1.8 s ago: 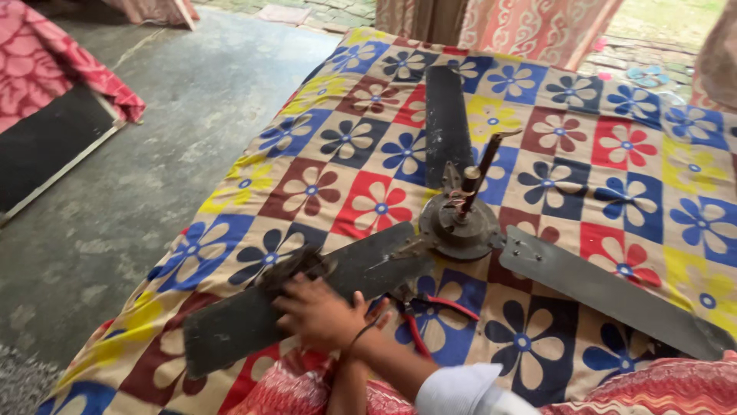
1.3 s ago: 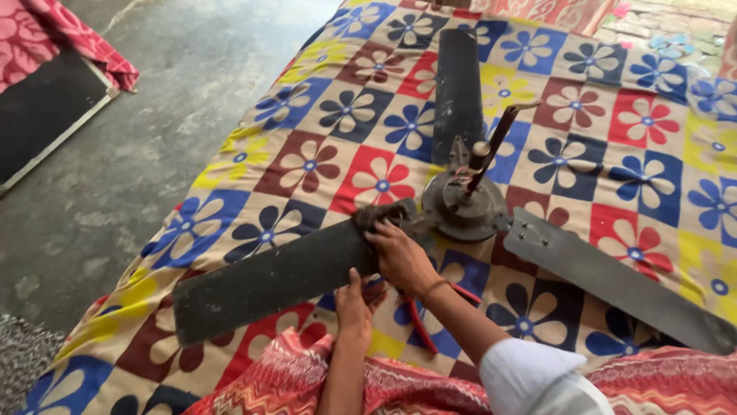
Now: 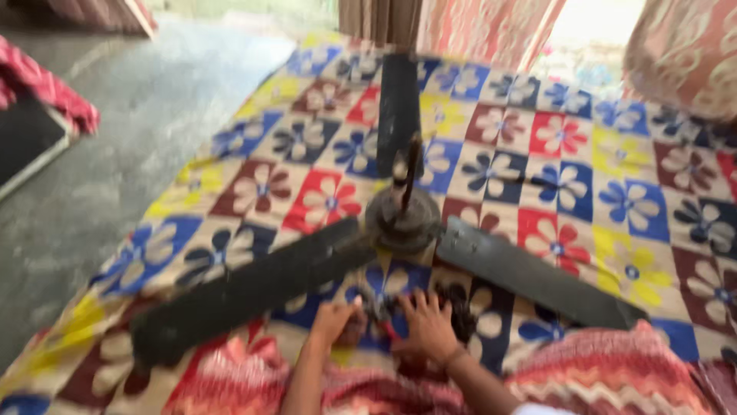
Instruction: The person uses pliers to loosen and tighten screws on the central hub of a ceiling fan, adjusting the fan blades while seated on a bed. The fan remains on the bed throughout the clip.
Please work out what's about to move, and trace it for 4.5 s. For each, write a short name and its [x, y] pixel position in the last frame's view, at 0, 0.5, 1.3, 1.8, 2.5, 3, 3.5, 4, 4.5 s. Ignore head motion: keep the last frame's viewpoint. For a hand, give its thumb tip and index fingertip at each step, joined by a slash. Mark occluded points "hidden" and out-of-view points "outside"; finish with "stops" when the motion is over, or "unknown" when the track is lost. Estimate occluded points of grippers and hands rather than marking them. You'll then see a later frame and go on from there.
dark three-blade ceiling fan: [402, 220] [402, 220] [398, 214] [388, 219] [375, 219] [369, 222] stops
red-handled pliers: [381, 318] [401, 316] [420, 287] [424, 243] [366, 168] [362, 182] [357, 185] stops
left hand: [360, 297]/[363, 315] [313, 292]/[319, 294] [328, 274]/[343, 281] [324, 274]/[334, 277] [306, 253]/[322, 267] stops
right hand: [391, 349]/[401, 291] [417, 331]/[416, 321] [421, 290]/[422, 293] [432, 261]/[434, 250] [377, 184]/[356, 168] [379, 181]/[365, 170] [376, 185]/[363, 175] [383, 181]/[362, 174] [386, 182]/[363, 173]

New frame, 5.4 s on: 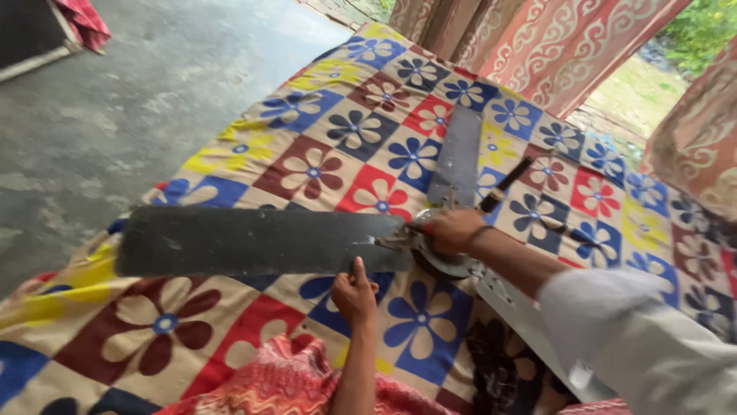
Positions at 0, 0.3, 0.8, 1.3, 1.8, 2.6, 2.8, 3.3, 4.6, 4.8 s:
red-handled pliers: [418, 227] [464, 266] [470, 273] [468, 221] [438, 215] [443, 216] [441, 215] [444, 220] [432, 227] [419, 229]
left hand: [358, 256]/[364, 280] [355, 259]/[364, 280] [379, 267]/[381, 270] [390, 263]/[387, 254] [393, 263]/[392, 254] [392, 263]/[395, 259] [393, 264]/[396, 259] [394, 264]/[395, 260] [389, 265]/[389, 260] [385, 264]/[384, 259]
right hand: [439, 235]/[439, 237] [456, 271]/[459, 283] [464, 287]/[469, 290] [483, 240]/[463, 210] [458, 219]/[445, 205] [461, 213]/[450, 200] [453, 208]/[453, 199] [465, 216]/[459, 208] [454, 230]/[472, 227] [441, 233]/[451, 218]

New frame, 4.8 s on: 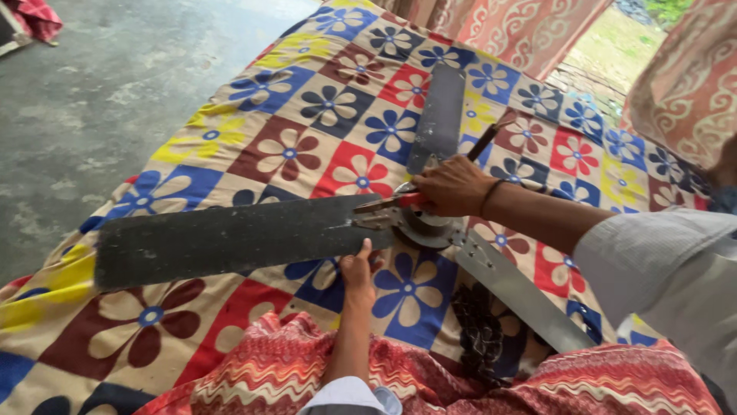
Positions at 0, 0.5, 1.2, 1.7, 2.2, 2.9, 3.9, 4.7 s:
red-handled pliers: [398, 202] [390, 231] [431, 185] [423, 186] [425, 193] [427, 204] [431, 259] [421, 317]
left hand: [369, 240]/[368, 235] [363, 240]/[360, 238] [371, 241]/[368, 236] [374, 240]/[373, 236] [374, 242]/[373, 237] [375, 243]/[373, 237] [374, 245]/[372, 241] [369, 250]/[370, 250]
right hand: [420, 204]/[429, 188] [411, 236]/[396, 243] [452, 201]/[442, 203] [440, 203]/[434, 195] [443, 204]/[440, 205] [443, 218]/[449, 199] [436, 267]/[448, 276] [492, 324]/[478, 307]

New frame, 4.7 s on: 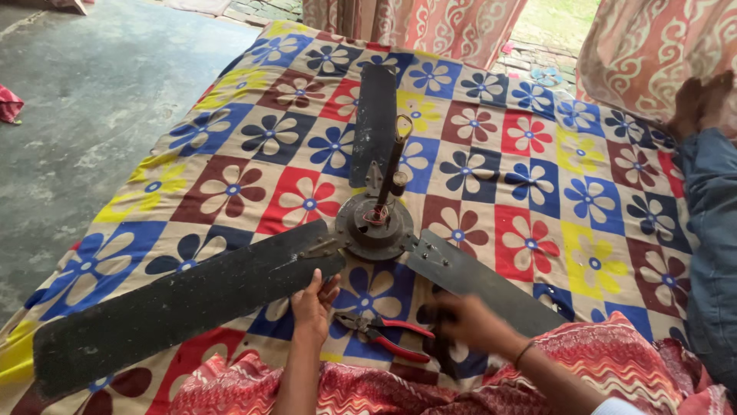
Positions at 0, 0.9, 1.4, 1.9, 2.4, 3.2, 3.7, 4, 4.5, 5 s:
dark checked cleaning cloth: [440, 329] [417, 241] [391, 232] [330, 301] [199, 306] [201, 291] [360, 286] [396, 232] [393, 234] [400, 240]
left hand: [318, 272]/[322, 271] [319, 273]/[318, 271] [318, 274]/[316, 269] [304, 276]/[308, 276] [213, 336]/[225, 310] [228, 325]/[238, 302] [257, 306]/[274, 291] [358, 286]/[351, 283] [365, 296]/[348, 269] [366, 288]/[352, 267]
right hand: [447, 326]/[432, 311] [446, 231]/[442, 228] [403, 227]/[391, 212] [354, 297]/[337, 275] [198, 337]/[191, 340] [196, 322]/[170, 299] [383, 293]/[365, 275] [391, 240]/[403, 215] [396, 207]/[386, 198] [408, 256]/[396, 247]

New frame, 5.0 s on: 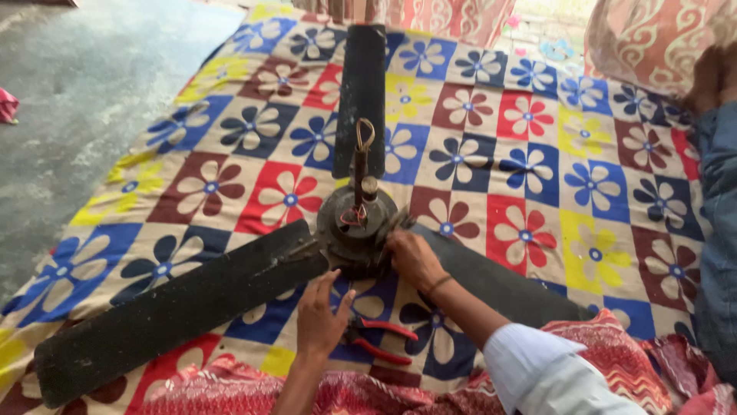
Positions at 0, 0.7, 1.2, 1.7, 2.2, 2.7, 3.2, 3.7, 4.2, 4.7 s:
dark checked cleaning cloth: [388, 240] [324, 189] [325, 225] [323, 224] [384, 286] [407, 265] [377, 208] [367, 175] [370, 208] [399, 233]
left hand: [351, 292]/[336, 271] [333, 212]/[340, 185] [336, 251]/[342, 218] [345, 240]/[345, 211] [384, 280]/[388, 248] [371, 189]/[360, 171] [370, 185]/[356, 173] [359, 185]/[348, 180] [366, 197]/[349, 182] [369, 147]/[367, 136]
right hand: [400, 255]/[388, 246] [412, 299]/[414, 238] [414, 285]/[411, 240] [414, 287]/[411, 241] [396, 280]/[390, 246] [423, 236]/[418, 222] [366, 224]/[368, 214] [366, 178]/[366, 165] [373, 203]/[365, 195] [416, 201]/[408, 190]

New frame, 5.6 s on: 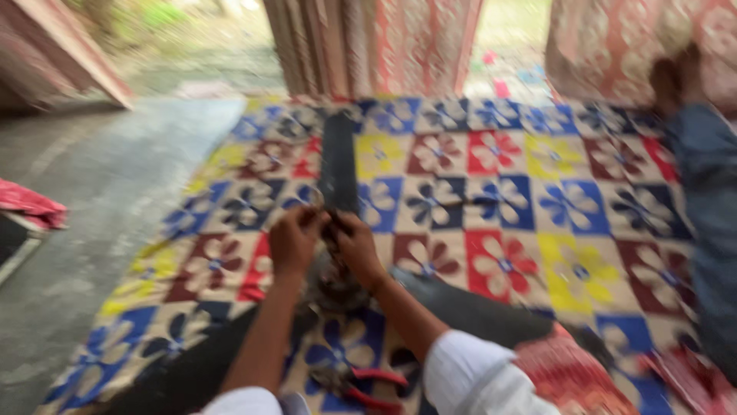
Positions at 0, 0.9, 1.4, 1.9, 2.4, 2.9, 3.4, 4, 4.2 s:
dark three-blade ceiling fan: [337, 279] [344, 272] [343, 271] [345, 271] [345, 271] [345, 271] [341, 266] [330, 258] [330, 260]
dark checked cleaning cloth: [334, 228] [349, 256] [393, 305] [416, 310] [420, 354] [423, 346] [423, 332] [421, 320] [420, 320]
left hand: [328, 212]/[316, 211] [331, 210]/[324, 205] [333, 208]/[310, 216] [333, 308]/[325, 306] [281, 369]/[281, 370] [221, 371]/[227, 368] [207, 376]/[211, 378] stops
right hand: [335, 227]/[327, 222] [358, 263]/[346, 251] [414, 309]/[398, 301] [428, 285]/[422, 273] [402, 334]/[435, 350] [441, 315]/[428, 321] [450, 300]/[444, 304] [437, 280]/[431, 284] [439, 280]/[432, 285]

